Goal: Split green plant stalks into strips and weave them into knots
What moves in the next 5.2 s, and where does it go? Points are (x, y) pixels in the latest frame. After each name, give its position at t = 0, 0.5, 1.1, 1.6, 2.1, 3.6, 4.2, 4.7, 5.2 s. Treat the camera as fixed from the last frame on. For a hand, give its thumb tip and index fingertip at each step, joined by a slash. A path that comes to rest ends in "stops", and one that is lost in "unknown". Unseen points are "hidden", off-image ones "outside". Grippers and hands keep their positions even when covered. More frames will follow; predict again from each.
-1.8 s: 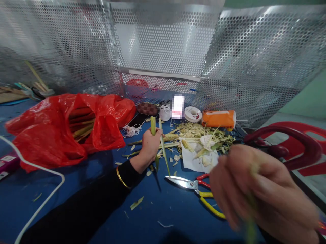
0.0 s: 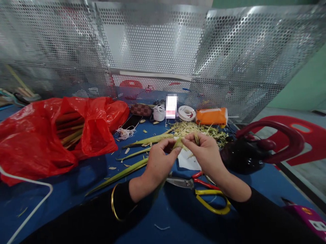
green plant stalk: (172, 153) (166, 172) (165, 174) (164, 172) (164, 172) (171, 176) (169, 173) stops
thin green stalk strips: (198, 144) (195, 142) (195, 142) (195, 142) (195, 144) (193, 144) (192, 146) (189, 148) (188, 152)
left hand: (181, 148)/(181, 148) (178, 142)/(180, 147) (177, 142)/(179, 147) (178, 141)/(178, 147) (176, 142)/(176, 148) (177, 140)/(173, 153) (175, 142)/(172, 151) (173, 141)/(173, 149) (172, 141)/(172, 149)
right hand: (182, 139)/(187, 145) (179, 141)/(182, 145) (180, 142)/(181, 145) (180, 142)/(181, 144) (178, 143)/(182, 145) (179, 145)/(183, 151) (178, 147)/(182, 151) (176, 150)/(180, 154) (174, 152)/(181, 156)

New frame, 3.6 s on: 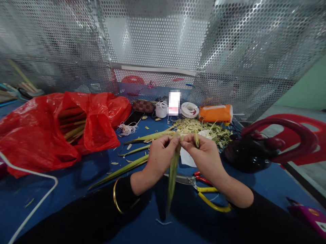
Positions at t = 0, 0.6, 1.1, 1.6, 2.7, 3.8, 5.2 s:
green plant stalk: (173, 173) (172, 170) (170, 170) (171, 169) (171, 168) (175, 160) (173, 159)
thin green stalk strips: (197, 141) (195, 142) (192, 145) (191, 149) (186, 148) (186, 149) (185, 158)
left hand: (180, 137)/(175, 149) (177, 139)/(175, 148) (176, 138)/(175, 146) (174, 137)/(174, 146) (173, 136)/(172, 142) (173, 139)/(171, 145) (170, 136)/(167, 143)
right hand: (182, 141)/(186, 147) (181, 143)/(185, 148) (178, 147)/(183, 151) (177, 149)/(183, 153) (175, 151)/(182, 158) (179, 149)/(181, 155) (179, 152)/(180, 158)

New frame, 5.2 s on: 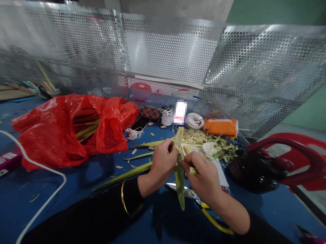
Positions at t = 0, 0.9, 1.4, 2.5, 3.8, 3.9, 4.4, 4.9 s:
green plant stalk: (179, 168) (167, 145) (178, 155) (189, 174) (186, 183) (187, 184) (187, 184) (181, 185)
thin green stalk strips: (192, 168) (218, 162) (203, 160) (217, 161) (208, 153) stops
left hand: (178, 144)/(174, 151) (169, 137)/(167, 143) (190, 143)/(189, 145) (202, 164)/(194, 170) (187, 150)/(188, 159) stops
right hand: (186, 162)/(186, 167) (197, 168)/(200, 179) (183, 154)/(195, 164) (203, 139)/(208, 146) (191, 151)/(193, 154) stops

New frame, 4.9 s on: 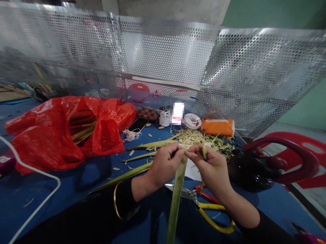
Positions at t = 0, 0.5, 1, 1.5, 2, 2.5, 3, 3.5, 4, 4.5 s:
green plant stalk: (178, 186) (177, 188) (176, 188) (175, 188) (178, 182) (175, 182) (172, 182) (173, 181) stops
thin green stalk strips: (204, 156) (201, 155) (203, 153) (197, 159) (203, 155) (201, 156) (200, 160) (198, 159) (196, 161) (193, 164)
left hand: (184, 150)/(184, 159) (182, 149)/(181, 159) (185, 149)/(185, 157) (183, 150)/(183, 157) (183, 149)/(184, 155) (181, 149)/(181, 158) (181, 148)/(181, 157) (178, 147)/(179, 156) (176, 146)/(178, 151) (173, 145)/(176, 151)
right hand: (189, 153)/(189, 156) (187, 154)/(187, 158) (188, 151)/(190, 155) (187, 155)/(188, 161) (186, 153)/(189, 159) (185, 154)/(188, 159) (185, 156)/(187, 162) (180, 159)/(185, 162) (179, 161)/(184, 166) (178, 163)/(182, 169)

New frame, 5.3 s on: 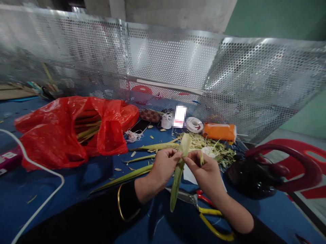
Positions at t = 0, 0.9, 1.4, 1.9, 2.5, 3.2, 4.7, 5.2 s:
green plant stalk: (179, 171) (180, 169) (180, 164) (182, 160) (181, 160) (170, 146) (178, 196) (182, 206)
thin green stalk strips: (202, 159) (197, 163) (197, 164) (199, 161) (198, 167) (218, 160) (210, 195) hidden
left hand: (184, 153)/(182, 160) (181, 151)/(181, 160) (180, 149)/(180, 156) (185, 152)/(181, 159) (183, 153)/(180, 159) (169, 144)/(168, 150) (186, 180)/(186, 186) (193, 195)/(190, 205)
right hand: (185, 157)/(189, 164) (184, 161)/(188, 169) (181, 162)/(188, 171) (185, 158)/(189, 166) (186, 161)/(189, 169) (191, 171)/(202, 184) (204, 153)/(192, 157) (176, 164)/(163, 167)

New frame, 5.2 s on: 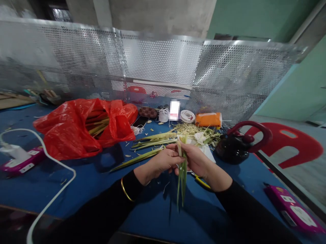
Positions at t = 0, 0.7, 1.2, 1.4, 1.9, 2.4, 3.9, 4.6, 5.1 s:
green plant stalk: (182, 169) (176, 148) (182, 148) (185, 155) (186, 146) (188, 152) (195, 150) stops
left hand: (188, 160)/(188, 168) (180, 146)/(182, 151) (169, 134)/(170, 131) (182, 157)/(180, 160) (185, 153)/(185, 160) (188, 155)/(189, 160) (175, 150)/(187, 159) (190, 161)/(188, 170) (189, 159)/(183, 169)
right hand: (175, 143)/(165, 147) (178, 158)/(180, 167) (194, 155)/(196, 161) (193, 156)/(194, 162) (191, 145)/(191, 149) (187, 149)/(189, 152) (189, 150)/(191, 152) (191, 149)/(191, 153) (198, 143)/(199, 145)

